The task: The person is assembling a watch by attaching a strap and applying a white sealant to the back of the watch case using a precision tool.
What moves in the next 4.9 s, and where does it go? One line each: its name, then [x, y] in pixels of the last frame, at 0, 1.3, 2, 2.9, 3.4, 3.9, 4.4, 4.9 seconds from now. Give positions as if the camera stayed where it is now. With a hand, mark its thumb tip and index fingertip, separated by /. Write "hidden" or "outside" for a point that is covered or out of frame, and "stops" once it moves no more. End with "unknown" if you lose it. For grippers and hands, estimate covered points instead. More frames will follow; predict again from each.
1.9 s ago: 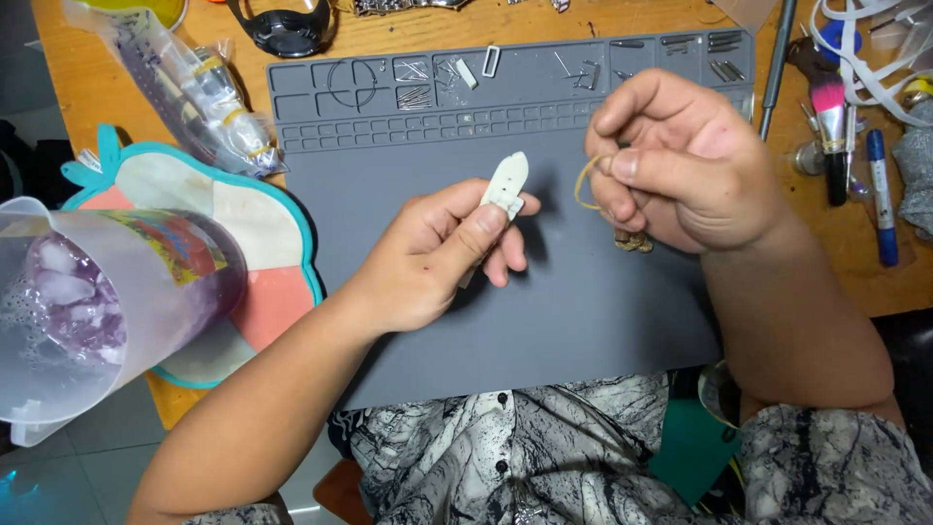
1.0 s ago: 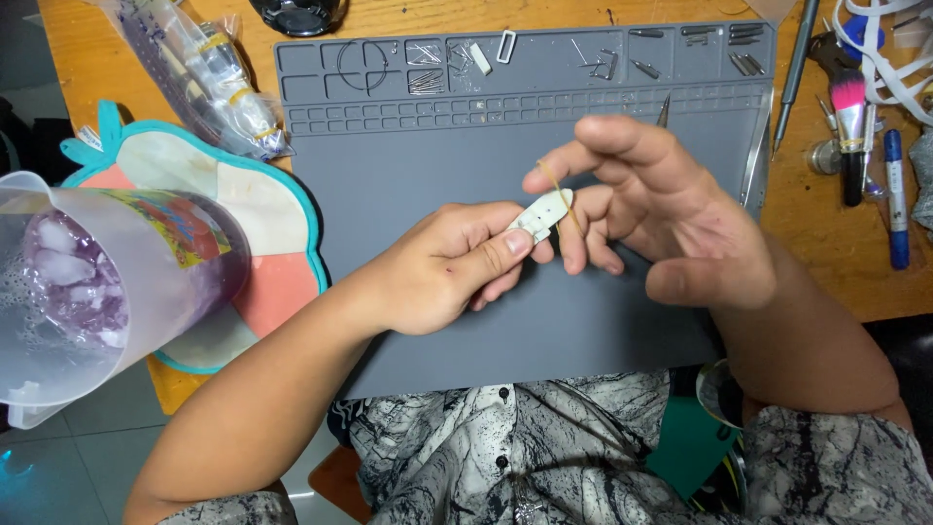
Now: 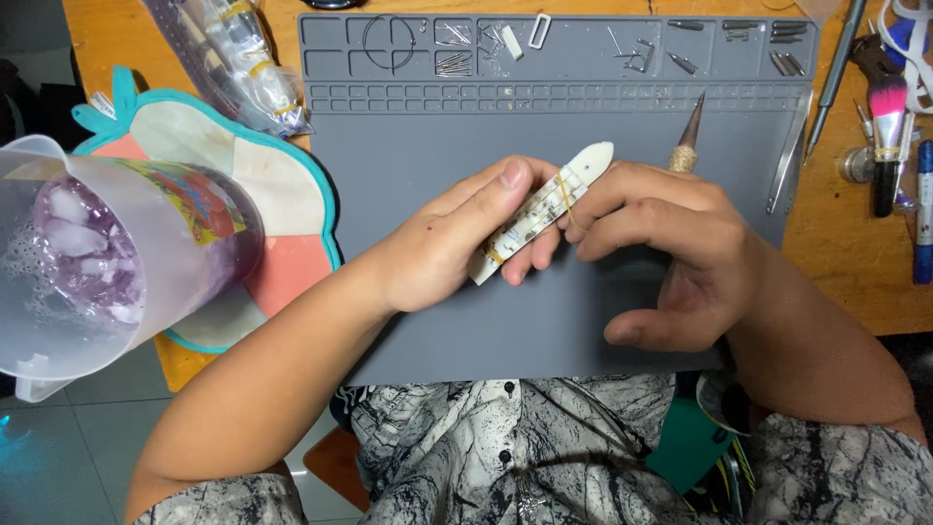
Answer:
white watch strap bundle: [542, 213] [555, 212] [550, 217] [448, 96] [505, 163] [574, 197] [549, 185] [544, 305]
yellow rubber band: [566, 198] [568, 211] [550, 217] [581, 139] [596, 180] [595, 203] [602, 238] [635, 308]
left hand: [521, 174]/[575, 203] [544, 220]/[562, 223] [535, 222]/[558, 220] [441, 112]/[451, 96] [506, 177]/[517, 156] [552, 207]/[567, 193] [543, 199]/[542, 186] [550, 323]/[547, 325]
right hand: [612, 332]/[583, 257] [582, 306]/[589, 273] [583, 232]/[579, 220] outside outside/[671, 35] [895, 201]/[616, 102] [759, 468]/[619, 305] [689, 461]/[717, 400]

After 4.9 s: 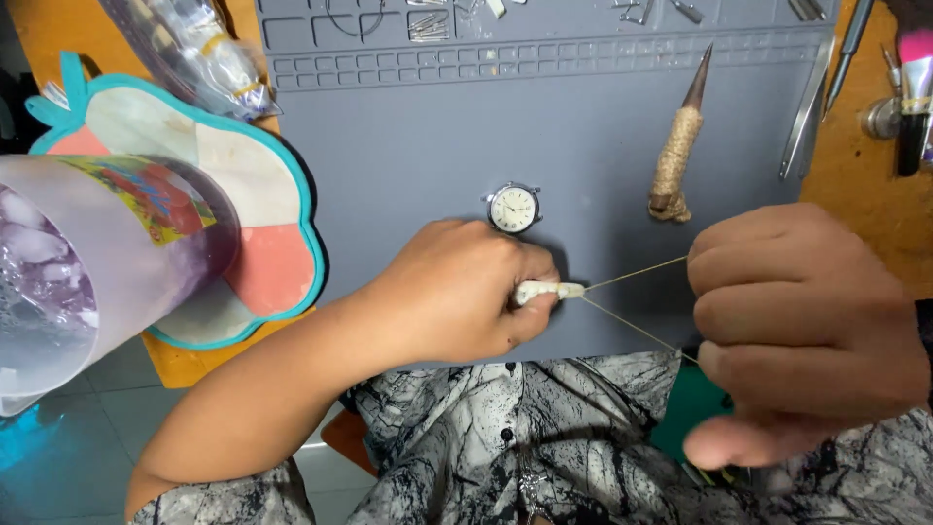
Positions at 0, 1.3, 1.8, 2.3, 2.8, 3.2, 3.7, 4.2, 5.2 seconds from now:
white watch strap bundle: [536, 292] [529, 227] [528, 231] [526, 244] [531, 194] [543, 187] [531, 174] [537, 209] [529, 179]
yellow rubber band: [630, 296] [544, 231] [539, 249] [604, 216] [597, 183] [543, 222] [536, 189] [562, 225] [544, 193]
left hand: [543, 311]/[541, 313] [532, 226]/[538, 239] [504, 229]/[535, 232] [529, 261]/[545, 254] [537, 205]/[548, 190] [540, 193]/[533, 185] [524, 185]/[547, 179] [509, 211]/[549, 207] [523, 190]/[505, 183]
right hand: [687, 462]/[719, 393] [544, 384]/[566, 297] [548, 378]/[591, 291] [889, 244]/[648, 224] [747, 332]/[561, 218] [545, 364]/[541, 268] [555, 313]/[549, 237] [634, 244]/[596, 249] [595, 334]/[528, 195]

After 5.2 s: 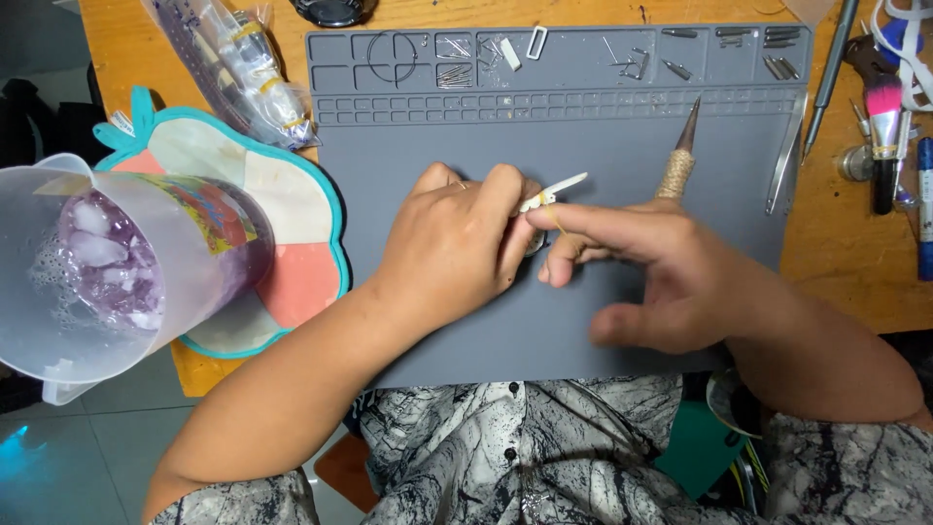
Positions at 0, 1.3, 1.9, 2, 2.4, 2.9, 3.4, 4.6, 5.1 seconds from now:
white watch strap bundle: [536, 200] [546, 198] [540, 228] [526, 236] [534, 258] [545, 227] [553, 236] [543, 229] [537, 189]
yellow rubber band: [551, 210] [555, 223] [552, 288] [555, 276] [603, 245] [593, 203] [591, 209] [566, 226] [544, 193]
left hand: [530, 209]/[514, 203] [531, 201]/[551, 202] [516, 219]/[540, 218] [505, 229]/[530, 227] [524, 260]/[551, 246] [557, 251]/[534, 223] [556, 246]/[560, 231] [561, 244]/[572, 207] [532, 205]/[551, 170]
right hand: [595, 334]/[536, 212] [570, 263]/[583, 246] [569, 416]/[585, 332] [591, 379]/[597, 314] [741, 207]/[658, 257] [833, 269]/[567, 191] [770, 277]/[562, 190] [602, 263]/[573, 223] [568, 287]/[543, 226]

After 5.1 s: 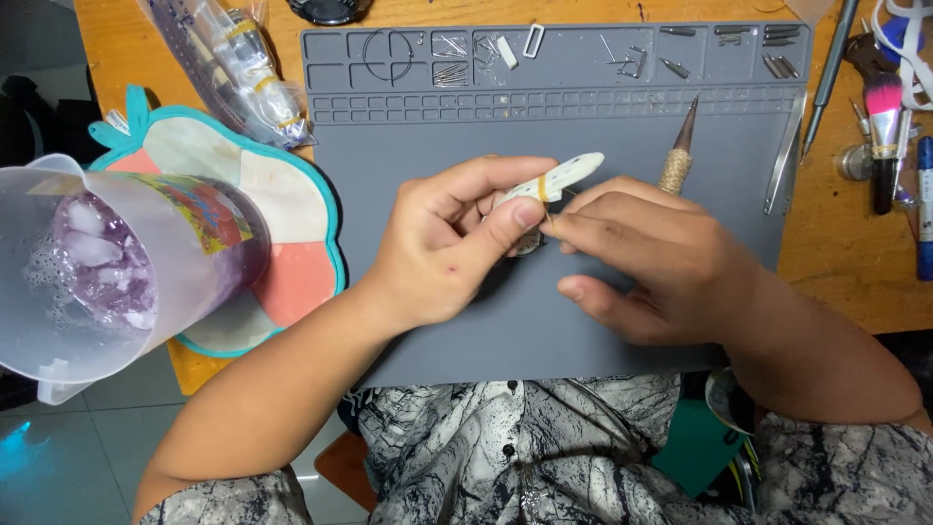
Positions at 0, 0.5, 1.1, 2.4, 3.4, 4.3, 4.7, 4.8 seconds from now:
white watch strap bundle: [536, 188] [545, 251] [545, 247] [535, 204] [535, 232] [546, 219] [528, 225] [523, 225]
yellow rubber band: [544, 193] [570, 242] [568, 244] [548, 202] [551, 232] [572, 211] [572, 220] [565, 225]
left hand: [531, 204]/[551, 169] [536, 265]/[583, 240] [554, 267]/[583, 237] [549, 220]/[569, 198] [552, 260]/[566, 209] [561, 244]/[567, 206] [556, 228]/[555, 231] [546, 225]/[542, 226]
right hand: [567, 288]/[543, 226] [755, 194]/[654, 136] [888, 283]/[687, 84] [550, 276]/[562, 265] [740, 207]/[651, 101] [594, 238]/[648, 126] [618, 277]/[681, 100] [615, 296]/[670, 136]

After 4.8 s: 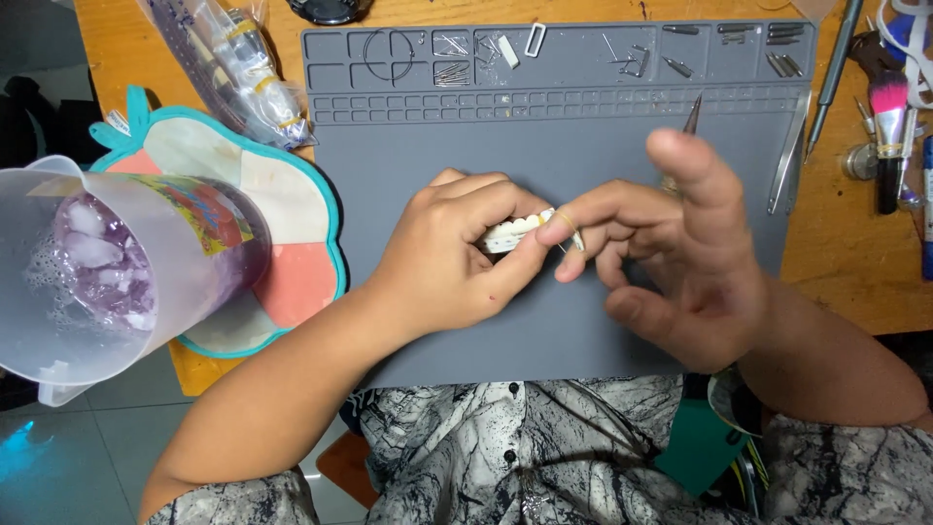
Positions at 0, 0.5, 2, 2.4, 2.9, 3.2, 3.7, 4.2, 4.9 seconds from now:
white watch strap bundle: [522, 229] [534, 203] [576, 169] [567, 153] [482, 146] [475, 146] [430, 154] stops
yellow rubber band: [564, 230] [539, 210] [599, 163] [593, 150] [522, 147] [514, 153] hidden hidden hidden
round silver watch case: hidden hidden [517, 235] [517, 235] [517, 235] [517, 235] [543, 202] [571, 186] [610, 180]
left hand: [545, 230]/[542, 230] [535, 211]/[539, 196] [529, 203]/[534, 176] [503, 185]/[511, 166] [427, 168]/[449, 145] [444, 150]/[438, 116] [546, 174]/[550, 133] [517, 194]/[551, 137] [603, 220]/[614, 162]
right hand: [615, 301]/[670, 141] [570, 296]/[546, 270] [597, 174]/[596, 156] [594, 160]/[587, 141] [564, 156]/[546, 160] [526, 246]/[518, 203] [552, 228]/[552, 190] [603, 187]/[572, 156] [911, 46]/[919, 24]

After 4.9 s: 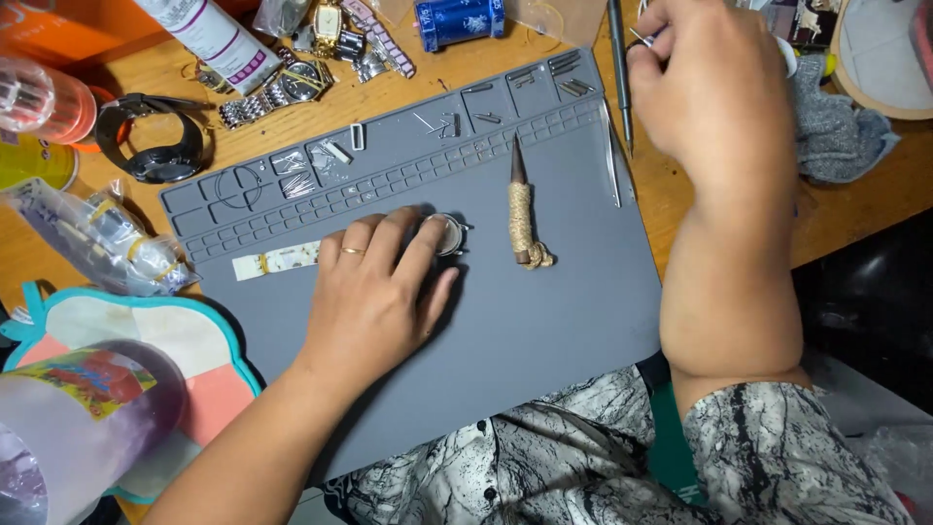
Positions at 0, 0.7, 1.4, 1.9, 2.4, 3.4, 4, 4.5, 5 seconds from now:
round silver watch case: [445, 233] [448, 233] [447, 229] [446, 228] [446, 232] [445, 232] [444, 239] [426, 253] [420, 291]
gray precision screwdriver handle: [620, 61] [613, 47] hidden hidden [611, 38] hidden [528, 116] [518, 183] [472, 208]
small metal screwdriver bit: [487, 117] [487, 117] [487, 117] [487, 117] [487, 117] [478, 112] [485, 122] [473, 144] [443, 196]
left hand: [453, 268]/[440, 219] [451, 266]/[439, 223] [448, 264]/[438, 217] [447, 266]/[437, 216] [448, 267]/[440, 219] [445, 269]/[437, 221] [444, 262]/[441, 218] [425, 273]/[431, 230] [472, 293]/[478, 268]
right hand: [642, 56]/[640, 38] [627, 84]/[645, 26] unknown

